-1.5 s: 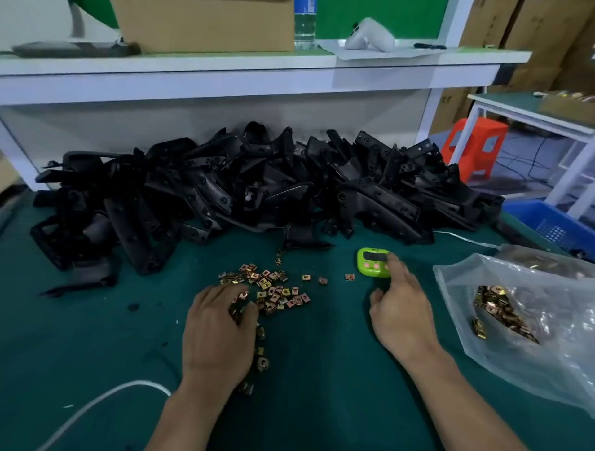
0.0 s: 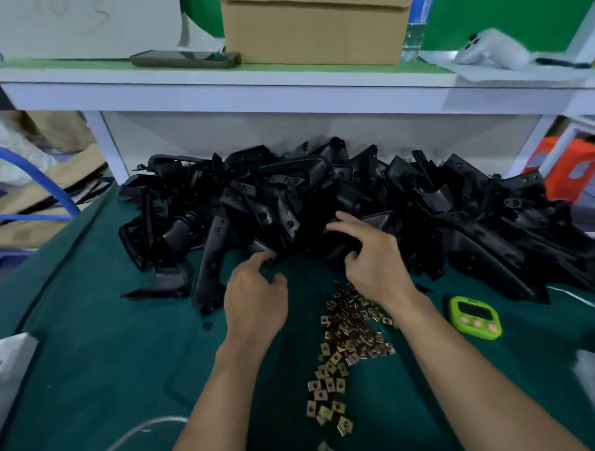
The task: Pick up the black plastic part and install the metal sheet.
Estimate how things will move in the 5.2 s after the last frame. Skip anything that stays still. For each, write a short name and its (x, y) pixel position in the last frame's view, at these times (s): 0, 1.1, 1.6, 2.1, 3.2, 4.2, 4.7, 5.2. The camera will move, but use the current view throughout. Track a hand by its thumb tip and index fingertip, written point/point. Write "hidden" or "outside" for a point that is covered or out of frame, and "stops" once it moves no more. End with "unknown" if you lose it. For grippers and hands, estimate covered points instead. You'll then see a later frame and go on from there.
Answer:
black angled plastic bracket: hidden (366, 288) (376, 292) (378, 297) (413, 346) (412, 353) (397, 351) (453, 410)
black angled plastic bracket: hidden (268, 266) (296, 286) (235, 289) stops
left hand: (276, 271)/(271, 251) (329, 303)/(312, 278) (283, 288)/(287, 275) (294, 292)/(260, 240) (360, 355)/(346, 306) (327, 342)/(337, 345) (308, 336)/(318, 326) (318, 329)/(320, 323)
right hand: (357, 254)/(327, 223) (374, 299)/(359, 290) (381, 300)/(365, 296) (386, 301)/(369, 298) (422, 352)/(426, 352) (419, 365)/(411, 339) (403, 366)/(404, 331) (369, 370)/(362, 348)

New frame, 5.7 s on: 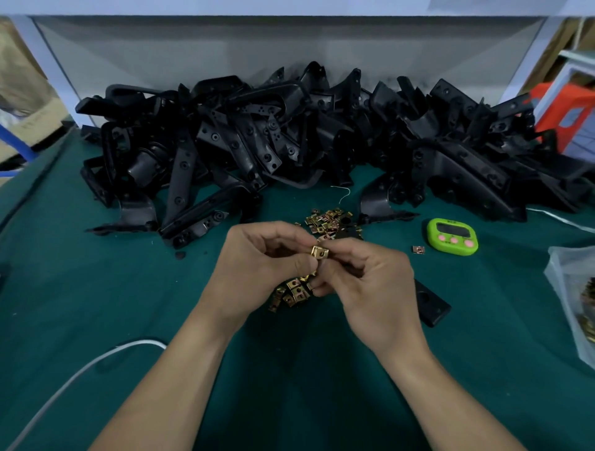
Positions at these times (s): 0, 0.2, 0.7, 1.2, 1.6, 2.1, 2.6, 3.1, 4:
black angled plastic bracket: (420, 298) (420, 298) (420, 298) (420, 298) (420, 298) (420, 298) (420, 298) (420, 298) (371, 253)
small brass metal clip: (320, 252) (312, 254) (316, 259) (287, 224) stops
small copper-toned metal clip: hidden hidden hidden hidden hidden (294, 246) (306, 251) (322, 246) (302, 245)
left hand: (321, 265)/(318, 245) (316, 263)/(309, 251) (316, 265)/(315, 257) (276, 283)/(284, 273) (279, 256)/(290, 266) (287, 241)/(296, 250) (301, 261)/(298, 242) (317, 262)/(317, 243) (300, 249)/(309, 235)
right hand: (320, 259)/(311, 250) (315, 265)/(311, 251) (314, 273)/(319, 268) (315, 250)/(305, 235) (300, 276)/(289, 259) (311, 261)/(308, 252) (314, 256)/(310, 245) (324, 247)/(321, 264) (367, 262)/(375, 247)

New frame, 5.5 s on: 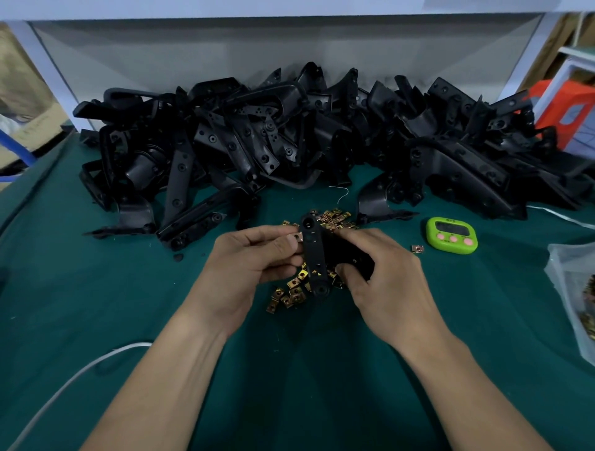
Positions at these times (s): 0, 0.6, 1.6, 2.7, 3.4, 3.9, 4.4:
black angled plastic bracket: (348, 254) (347, 257) (343, 264) (349, 253) (368, 263) (366, 262) (403, 215)
small copper-toned metal clip: (299, 238) (300, 250) hidden (310, 234) (336, 277) (339, 277) (389, 178)
left hand: (296, 241)/(301, 233) (300, 251)/(303, 250) (315, 254)/(318, 257) (301, 247)/(313, 236) (321, 275)/(326, 241) (277, 258)/(286, 237) (280, 271)/(290, 261)
right hand: (340, 264)/(333, 230) (343, 267)/(333, 233) (343, 280)/(334, 244) (334, 264)/(332, 229) (383, 261)/(385, 264) (390, 254)/(390, 262) (381, 221)/(385, 215)

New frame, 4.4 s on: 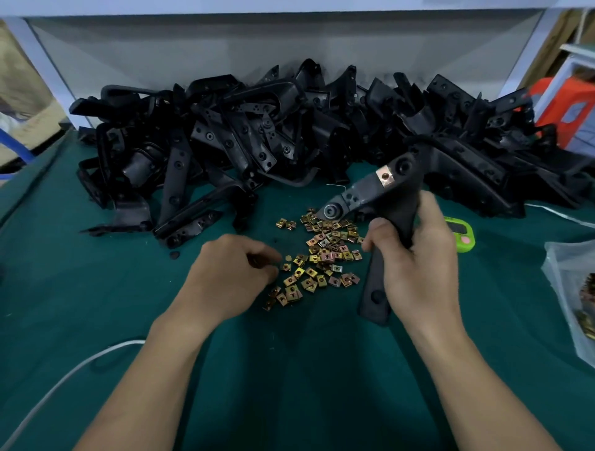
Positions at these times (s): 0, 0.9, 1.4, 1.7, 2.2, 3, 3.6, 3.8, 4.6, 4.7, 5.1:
black angled plastic bracket: (398, 212) (361, 265) (354, 267) (357, 263) (356, 263) (356, 263) (355, 266) (353, 267) (355, 272) (358, 268) (366, 256)
small copper-toned metal clip: (385, 175) (333, 220) (320, 233) (325, 229) (325, 232) (323, 233) (318, 243) (315, 245) (312, 258) (318, 248) (332, 223)
small brass metal clip: hidden (299, 245) (302, 244) (300, 261) (307, 264) (302, 264) (301, 275) (300, 279) hidden hidden hidden
left hand: (276, 268)/(286, 259) (291, 254)/(297, 241) (298, 248)/(303, 237) (303, 272)/(305, 254) (307, 272)/(311, 257) (300, 269)/(308, 262) (295, 279)/(302, 272) (293, 283)/(302, 277) (302, 300)/(301, 293) (309, 292)/(307, 281) (312, 254)/(318, 249)
right hand: (376, 219)/(380, 213) (344, 260)/(334, 259) (336, 271)/(319, 256) (334, 268)/(322, 254) (333, 270)/(320, 252) (335, 271)/(321, 254) (334, 280)/(323, 263) (333, 280)/(328, 269) (335, 286)/(329, 275) (336, 280)/(333, 270) (341, 261)/(340, 253)

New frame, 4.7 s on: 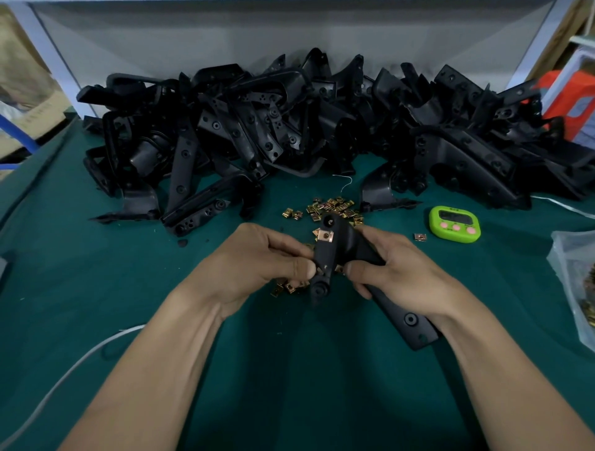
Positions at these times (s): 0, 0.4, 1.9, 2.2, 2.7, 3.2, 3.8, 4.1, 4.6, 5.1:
black angled plastic bracket: (364, 257) (373, 244) (374, 246) (371, 246) (369, 248) (368, 244) (375, 244) (486, 239) outside outside
small copper-toned metal clip: (325, 236) (340, 211) (341, 219) (340, 213) (339, 218) (339, 212) (348, 207) (491, 152) hidden hidden
small brass metal clip: hidden hidden (336, 252) (329, 245) (331, 249) (327, 244) (335, 238) (446, 174) outside hidden
left hand: (318, 278)/(315, 267) (320, 241)/(326, 237) (330, 248)/(331, 257) (321, 251)/(335, 255) (325, 250)/(326, 251) (320, 233)/(333, 246) (327, 218)/(339, 229) (487, 232)/(493, 225) outside outside
right hand: (343, 268)/(340, 258) (348, 250)/(347, 242) (356, 255)/(363, 254) (351, 257)/(347, 250) (350, 255)/(351, 253) (347, 252)/(348, 254) (350, 250)/(355, 253) (461, 235)/(462, 225) outside outside

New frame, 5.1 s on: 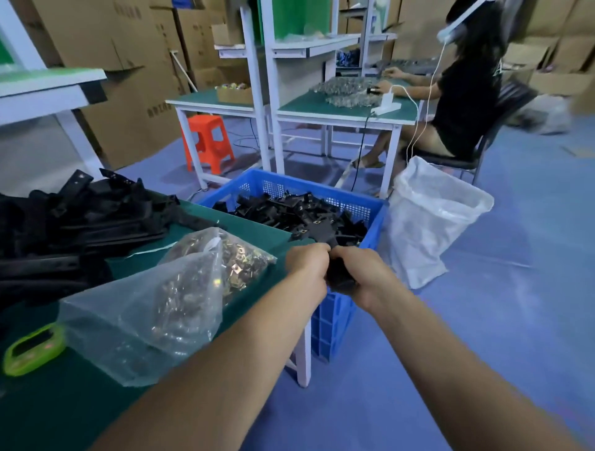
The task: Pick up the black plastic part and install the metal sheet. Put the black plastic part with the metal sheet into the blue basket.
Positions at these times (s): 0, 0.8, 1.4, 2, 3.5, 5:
left hand: (329, 255)/(328, 255) (283, 237)/(299, 238) (3, 309)/outside outside outside outside
right hand: (328, 260)/(327, 263) (300, 236)/(288, 228) outside outside outside outside

